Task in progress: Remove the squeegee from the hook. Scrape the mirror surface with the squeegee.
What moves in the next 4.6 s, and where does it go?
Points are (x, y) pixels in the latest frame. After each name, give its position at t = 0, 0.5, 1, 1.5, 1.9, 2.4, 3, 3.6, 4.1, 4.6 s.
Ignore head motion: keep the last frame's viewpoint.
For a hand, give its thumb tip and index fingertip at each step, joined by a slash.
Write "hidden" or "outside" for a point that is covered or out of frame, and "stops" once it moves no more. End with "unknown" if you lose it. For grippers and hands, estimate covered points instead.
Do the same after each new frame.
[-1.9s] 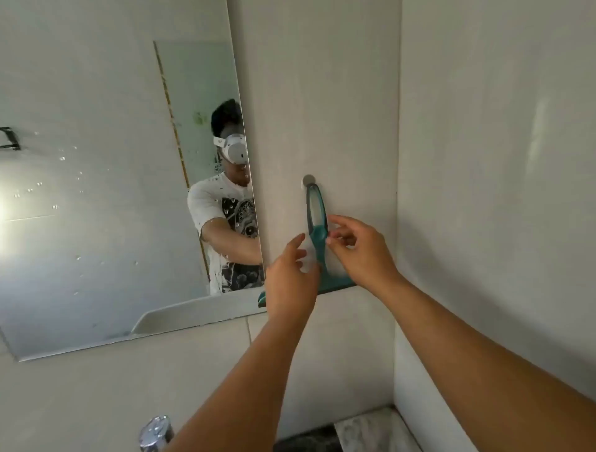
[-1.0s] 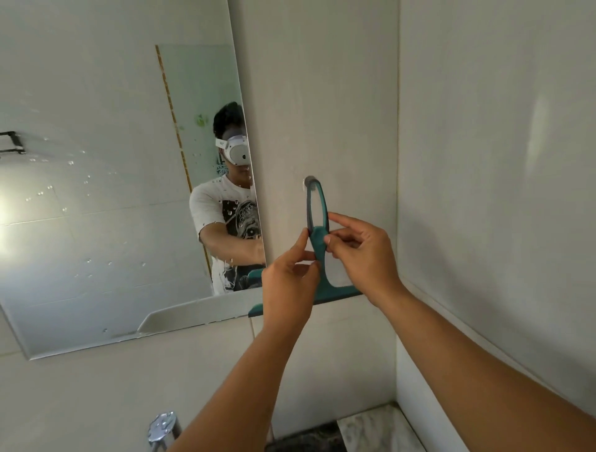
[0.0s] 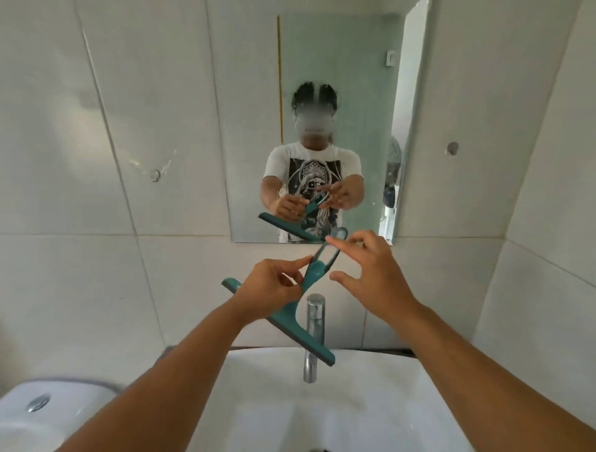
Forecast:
teal squeegee: (304, 286) (244, 287) (245, 249) (270, 240) (319, 233) (329, 189) (274, 99) outside outside outside
left hand: (305, 285)/(316, 262) (248, 288)/(265, 263) (249, 263)/(245, 247) (278, 252)/(272, 234) (321, 245)/(319, 228) (294, 208)/(285, 191) (234, 143)/(218, 112) (231, 132)/(220, 92) stops
right hand: (329, 274)/(330, 235) (278, 285)/(272, 257) (270, 271)/(284, 248) (280, 278)/(297, 263) (315, 272)/(329, 246) (329, 223)/(339, 199) (281, 130)/(290, 103) (256, 21)/outside outside outside

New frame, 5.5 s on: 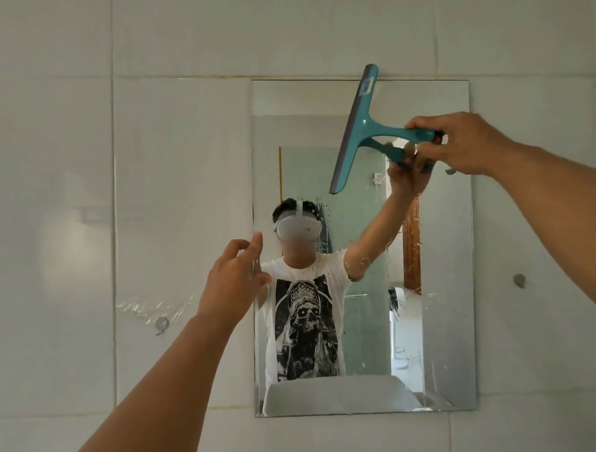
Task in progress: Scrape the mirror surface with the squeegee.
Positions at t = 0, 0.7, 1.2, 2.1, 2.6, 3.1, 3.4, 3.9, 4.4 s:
teal squeegee: (391, 131) (450, 186) (404, 219) (313, 258) (343, 277) (376, 268) (424, 262) (473, 277) (470, 303)
left hand: (266, 272)/(258, 233) (266, 274)/(259, 236) (266, 274)/(259, 238) (267, 312)/(259, 270) (267, 313)/(266, 281) (263, 310)/(263, 283) (264, 313)/(263, 283) (269, 298)/(264, 261) (268, 265)/(258, 230)
right hand: (418, 147)/(405, 127) (455, 216)/(463, 195) (386, 228)/(387, 224) (291, 282)/(320, 260) (351, 308)/(356, 273) (401, 291)/(389, 259) (452, 285)/(437, 254) (495, 310)/(492, 279) (475, 339)/(483, 314)

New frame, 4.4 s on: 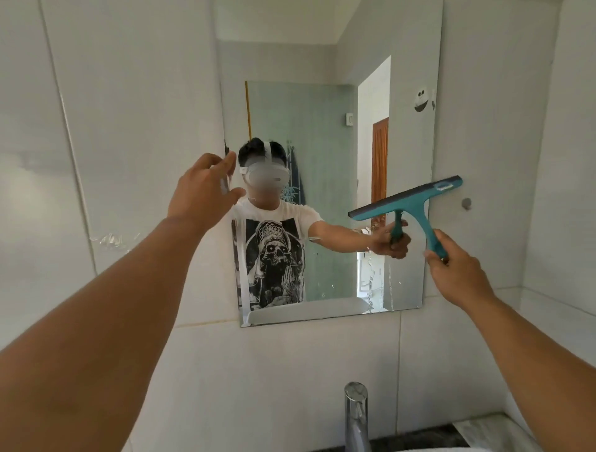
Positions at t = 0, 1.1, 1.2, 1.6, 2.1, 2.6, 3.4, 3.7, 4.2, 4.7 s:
teal squeegee: (424, 222) (319, 283) (309, 286) (283, 300) (309, 313) (349, 304) (367, 300) (366, 300) (368, 300) (397, 316)
left hand: (244, 193)/(231, 159) (242, 191)/(231, 146) (243, 191)/(231, 146) (243, 192)/(230, 146) (242, 192)/(230, 147) (242, 193)/(230, 148) (244, 193)/(231, 150) (253, 231)/(238, 190) (249, 266)/(243, 224) (250, 266)/(244, 225)
right hand: (425, 250)/(433, 231) (296, 293)/(301, 291) (288, 296)/(292, 294) (258, 318)/(270, 311) (315, 338)/(320, 313) (369, 315)/(365, 298) (386, 311)/(392, 301) (387, 311)/(393, 302) (387, 312)/(393, 303) (410, 335)/(420, 331)

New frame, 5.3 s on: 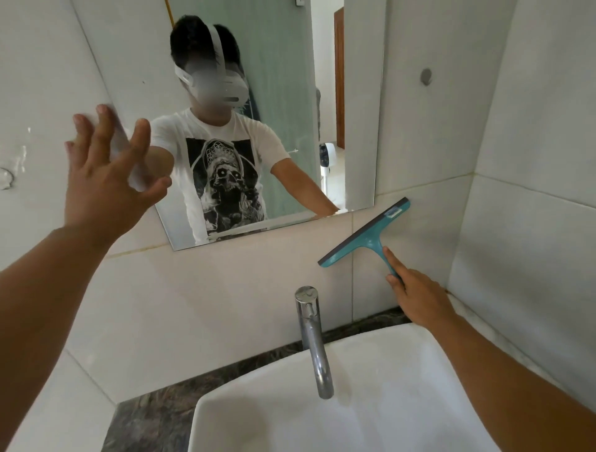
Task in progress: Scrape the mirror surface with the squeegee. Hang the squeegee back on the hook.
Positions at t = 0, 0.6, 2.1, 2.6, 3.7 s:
teal squeegee: (381, 253) (397, 268) (408, 332) (401, 315) (440, 196)
left hand: (167, 182)/(143, 124) (195, 183)/(179, 138) (406, 319)/(400, 319) (396, 312)/(389, 289) (437, 208)/(424, 158)
right hand: (389, 274)/(388, 246) (403, 290)/(407, 260) (458, 305)/(463, 228) (421, 308)/(428, 265) (449, 181)/(449, 151)

